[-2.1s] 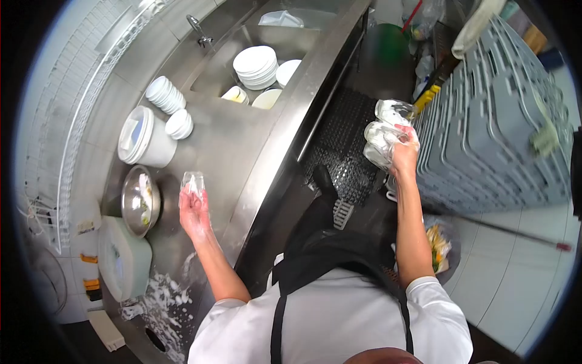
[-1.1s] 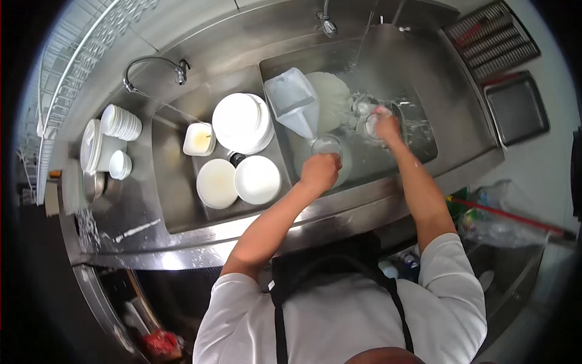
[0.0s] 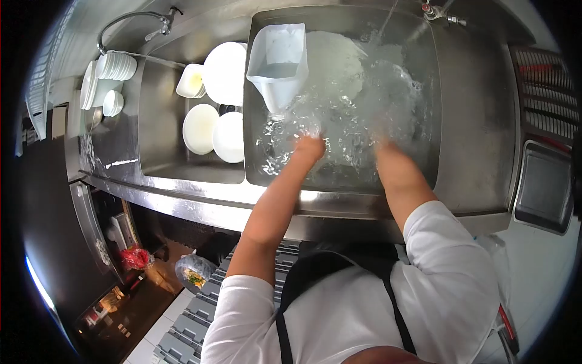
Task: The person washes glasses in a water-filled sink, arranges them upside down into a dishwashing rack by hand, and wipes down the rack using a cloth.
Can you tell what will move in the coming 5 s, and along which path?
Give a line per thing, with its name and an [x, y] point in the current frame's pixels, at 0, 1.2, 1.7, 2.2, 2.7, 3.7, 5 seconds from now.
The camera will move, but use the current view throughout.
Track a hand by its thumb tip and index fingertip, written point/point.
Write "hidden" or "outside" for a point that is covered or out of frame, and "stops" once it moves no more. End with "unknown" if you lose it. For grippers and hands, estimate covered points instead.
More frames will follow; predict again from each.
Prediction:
bunch of clear drinking glasses: hidden [448, 32] [388, 107] [408, 84] [446, 41] hidden [145, 188]
single clear drinking glass: [309, 127] [326, 108] [314, 97] [304, 88] [293, 80] hidden [222, 270]
left hand: [319, 148]/[317, 142] [283, 100]/[309, 81] [333, 143]/[329, 139] [321, 143]/[319, 141] [262, 99]/[272, 101] [322, 151]/[321, 144] [220, 277]/[221, 275]
right hand: [366, 122]/[366, 119] [455, 49]/[457, 38] [386, 107]/[386, 97] [380, 116]/[389, 106] [455, 58]/[443, 46] [381, 115]/[380, 103] [159, 179]/[146, 181]

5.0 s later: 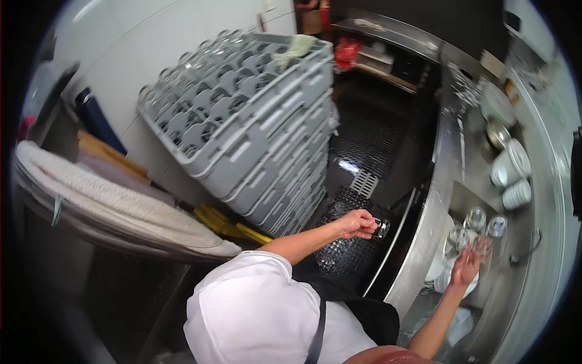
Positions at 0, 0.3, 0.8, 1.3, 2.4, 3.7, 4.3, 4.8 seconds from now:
bunch of clear drinking glasses: [475, 235] [361, 52] [255, 18] [224, 35] [274, 39] [222, 46] [207, 74] [207, 70]
single clear drinking glass: [379, 228] [354, 212] [331, 189] [338, 183] [346, 187] [338, 168] [208, 109] [154, 98]
left hand: [373, 220]/[372, 219] [350, 207]/[347, 205] [325, 187]/[321, 186] [334, 182]/[329, 180] [342, 185]/[338, 182] [335, 172]/[331, 167] [207, 135]/[197, 133] [142, 110]/[146, 99]
right hand: [474, 254]/[478, 240] [362, 50]/[370, 41] [241, 24]/[249, 20] [218, 31]/[220, 31] [266, 34]/[266, 39] [219, 39]/[204, 25] [201, 81]/[180, 85] [208, 65]/[205, 58]

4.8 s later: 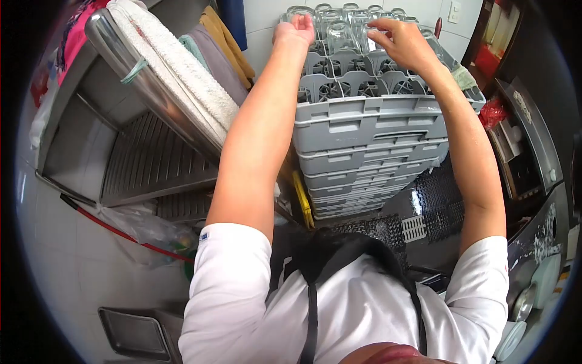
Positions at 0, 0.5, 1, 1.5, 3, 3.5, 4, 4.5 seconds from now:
bunch of clear drinking glasses: [366, 35] [390, 40] stops
single clear drinking glass: [300, 23] [306, 39] stops
pale green cloth: [462, 78] [462, 78] [473, 60] [445, 147] [347, 142] [358, 143] [407, 123] [434, 120]
left hand: [282, 26]/[292, 19] [295, 41]/[313, 46] [366, 154]/[391, 157] [393, 192]/[409, 174] [330, 121]/[315, 71] [297, 204]/[296, 201] [260, 256]/[256, 255] [291, 230]/[287, 227]
right hand: [369, 34]/[371, 25] [396, 71]/[396, 61] [489, 56]/[494, 57] [434, 147]/[445, 134] [338, 156]/[339, 132] [346, 132]/[364, 113] [404, 125]/[413, 105] [432, 121]/[441, 109]

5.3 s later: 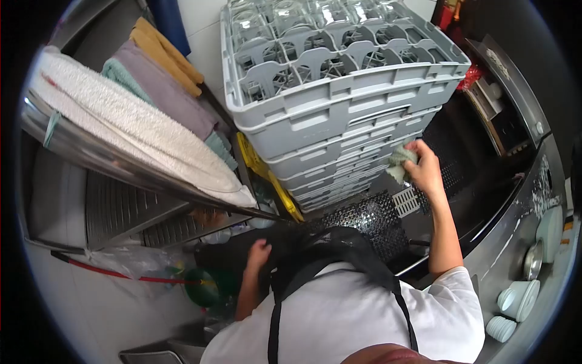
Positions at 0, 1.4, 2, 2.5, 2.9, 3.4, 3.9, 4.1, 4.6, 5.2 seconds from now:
pale green cloth: [401, 163] [307, 85] [235, 75] [233, 80] [220, 86] [221, 82] [218, 71] [220, 97] [225, 125] [234, 126]
left hand: [271, 246]/[267, 243] [284, 119]/[300, 105] [225, 56]/[226, 55] [226, 100]/[237, 92] [221, 96]/[224, 87] [226, 93]/[223, 78] [221, 77]/[214, 70] [223, 104]/[217, 94] [231, 129]/[223, 121] [238, 132]/[239, 123]
right hand: [408, 162]/[408, 150] [425, 77]/[419, 58] [427, 75]/[417, 57] [423, 75]/[416, 59] [422, 75]/[416, 58] [420, 69]/[418, 56] [419, 63]/[420, 59] stops

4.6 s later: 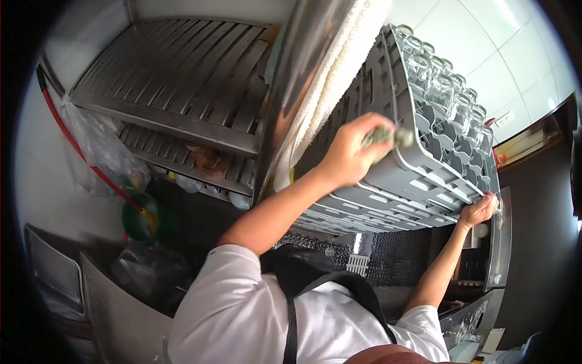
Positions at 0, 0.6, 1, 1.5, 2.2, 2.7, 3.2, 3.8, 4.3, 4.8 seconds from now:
pale green cloth: [387, 136] [372, 136] [394, 113] [383, 132] [382, 123] [371, 141] [391, 229] [455, 228] [428, 203] [433, 202]
left hand: [389, 145]/[387, 133] [375, 145]/[374, 136] [386, 135]/[393, 121] [394, 138]/[401, 131] [378, 146]/[378, 133] [371, 163]/[374, 152] [388, 230]/[400, 218] [424, 174]/[426, 145] [433, 147]/[437, 134] [432, 146]/[433, 137]
right hand: [489, 196]/[483, 191] [488, 195]/[484, 191] [489, 194]/[483, 191] [489, 195]/[484, 191] [488, 195]/[483, 190] [488, 194]/[484, 190] [488, 200]/[489, 188] [441, 229]/[463, 226] [416, 203]/[438, 199] [435, 193]/[447, 197]

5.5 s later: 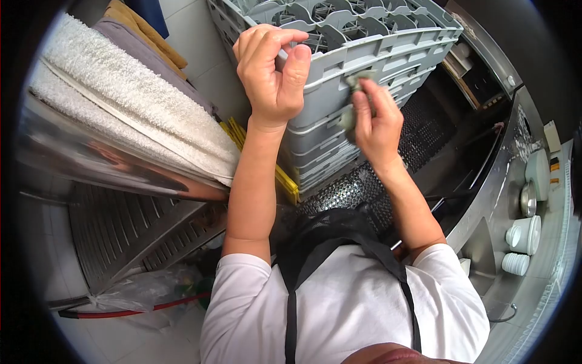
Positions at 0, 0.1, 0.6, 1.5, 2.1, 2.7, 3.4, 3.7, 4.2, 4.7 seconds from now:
pale green cloth: [356, 100] [342, 111] [359, 88] [393, 95] [351, 84] [353, 109] [394, 71] [394, 71] [408, 82] [405, 67]
right hand: [352, 95]/[357, 82] [347, 99]/[350, 87] [361, 89]/[362, 81] [397, 78]/[398, 71] [355, 74]/[358, 65] [363, 115]/[359, 106] [390, 90]/[389, 70] [393, 83]/[391, 72] [420, 71]/[424, 58] [410, 67]/[408, 51]

